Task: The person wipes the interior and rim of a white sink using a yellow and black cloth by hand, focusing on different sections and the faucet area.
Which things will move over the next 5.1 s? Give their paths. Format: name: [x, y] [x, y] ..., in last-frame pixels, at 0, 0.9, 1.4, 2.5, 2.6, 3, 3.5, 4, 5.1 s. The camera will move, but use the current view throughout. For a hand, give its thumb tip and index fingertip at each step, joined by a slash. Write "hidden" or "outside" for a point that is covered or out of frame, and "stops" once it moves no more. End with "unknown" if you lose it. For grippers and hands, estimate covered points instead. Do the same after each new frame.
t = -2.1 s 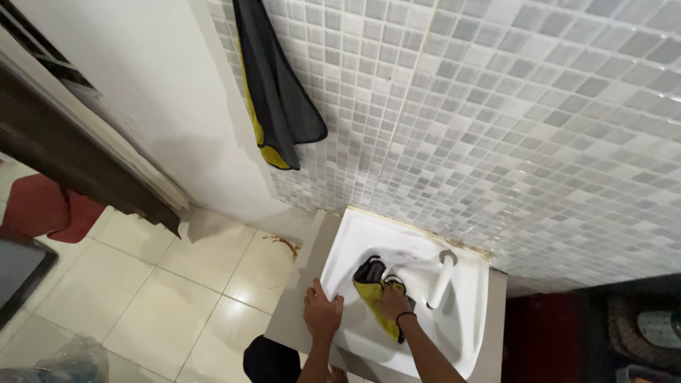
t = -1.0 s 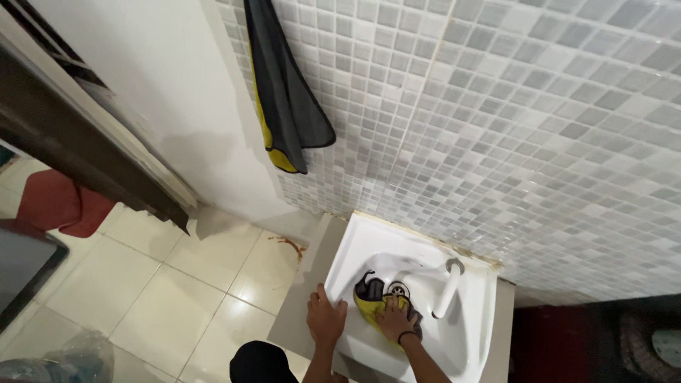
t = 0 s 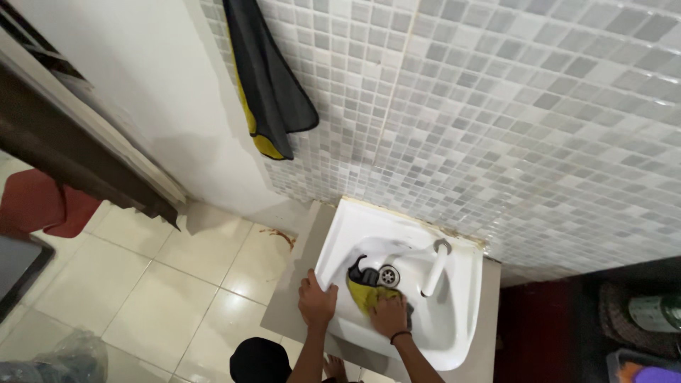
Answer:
yellow and black cleaning cloth: [372, 296] [370, 288] [374, 276] [376, 287] [376, 286] [377, 280] [354, 303] [364, 290] [362, 286]
right hand: [369, 305]/[382, 290] [374, 295]/[381, 284] [376, 280]/[381, 266] [372, 297]/[385, 276] [373, 295]/[385, 272] [373, 288]/[386, 265] [352, 312]/[360, 308] [354, 300]/[365, 281] [354, 300]/[365, 278]

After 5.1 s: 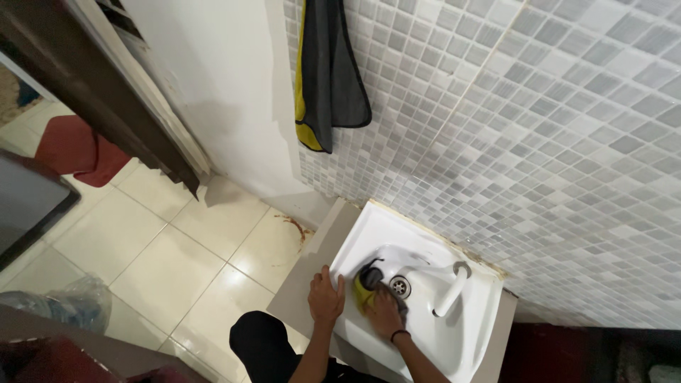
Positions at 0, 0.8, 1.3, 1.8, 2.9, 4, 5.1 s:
yellow and black cleaning cloth: [371, 289] [382, 301] [366, 307] [371, 298] [334, 258] [340, 234] [348, 222]
left hand: [341, 277]/[326, 267] [342, 279]/[326, 266] [343, 283]/[322, 261] [381, 315]/[366, 280] [347, 273]/[329, 251] [350, 248]/[336, 228] [357, 235]/[358, 212]
right hand: [362, 302]/[376, 283] [375, 313]/[387, 289] [367, 303]/[366, 298] [381, 288]/[363, 291] [483, 300]/[504, 293] [484, 286]/[486, 290] [483, 288]/[489, 292]

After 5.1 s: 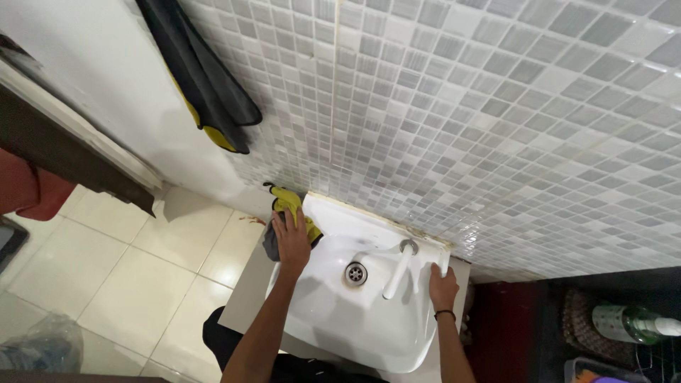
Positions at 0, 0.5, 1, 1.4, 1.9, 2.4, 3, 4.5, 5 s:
yellow and black cleaning cloth: [291, 219] [319, 214] [333, 219] [308, 224] [306, 240] [315, 217] [321, 216] stops
left hand: [302, 230]/[298, 208] [336, 232]/[336, 212] [342, 242]/[352, 225] [316, 249]/[320, 232] [305, 273]/[316, 254] [324, 246]/[331, 218] [332, 245]/[335, 214] [320, 247]/[334, 224] [321, 249]/[334, 226]

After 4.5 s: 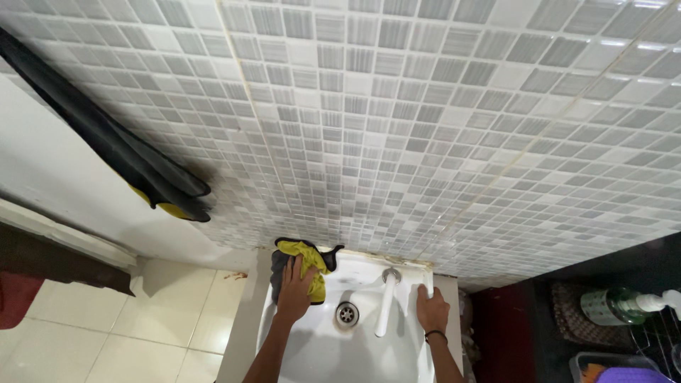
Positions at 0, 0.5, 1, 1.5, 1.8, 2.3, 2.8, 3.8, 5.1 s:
yellow and black cleaning cloth: [302, 265] [302, 267] [287, 321] [295, 284] [318, 271] [364, 274] [299, 276] [284, 318] [308, 267]
left hand: [306, 294]/[316, 268] [308, 296]/[316, 270] [284, 362]/[299, 329] [300, 316]/[308, 287] [328, 293]/[332, 266] [366, 298]/[379, 274] [298, 303]/[302, 277] [286, 355]/[293, 319] [311, 289]/[315, 259]

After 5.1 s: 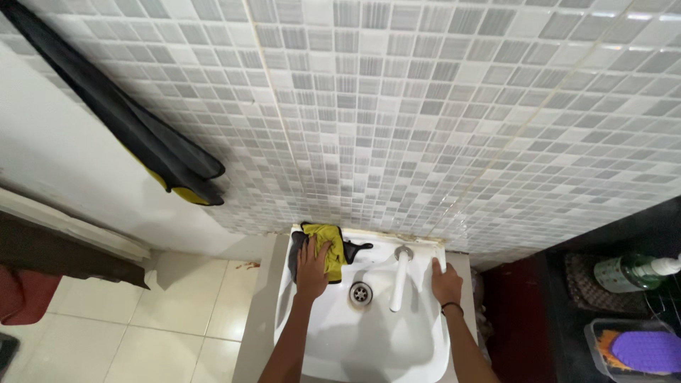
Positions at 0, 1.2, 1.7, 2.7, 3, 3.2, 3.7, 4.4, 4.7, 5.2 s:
yellow and black cleaning cloth: [321, 250] [308, 280] [321, 251] [295, 333] [297, 305] [299, 296] [316, 263] [299, 329] [329, 344] [305, 336]
left hand: [325, 272]/[328, 242] [312, 315]/[317, 283] [322, 273]/[326, 245] [299, 366]/[296, 334] [302, 334]/[306, 306] [303, 325]/[310, 298] [315, 285]/[323, 260] [303, 358]/[305, 327] [350, 376]/[336, 344] [307, 366]/[302, 336]

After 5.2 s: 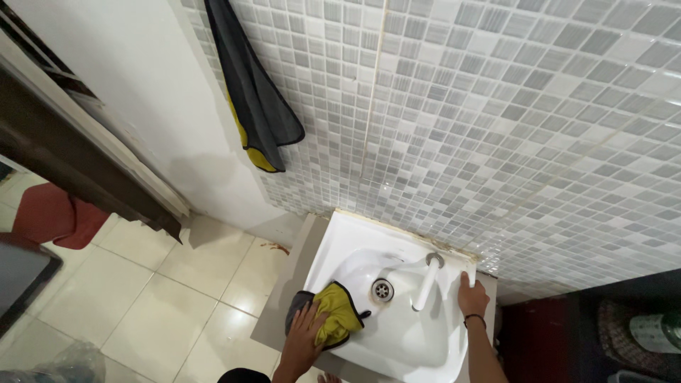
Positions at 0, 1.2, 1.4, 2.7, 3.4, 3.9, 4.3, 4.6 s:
yellow and black cleaning cloth: [328, 314] [352, 269] [354, 263] [338, 291] [356, 256] [365, 238] [364, 237] [362, 247]
left hand: [324, 342]/[325, 313] [342, 285]/[354, 265] [343, 279]/[356, 261] [326, 310]/[334, 290] [343, 268]/[348, 247] [351, 243]/[354, 225] [351, 240]/[356, 222] [350, 256]/[350, 238]

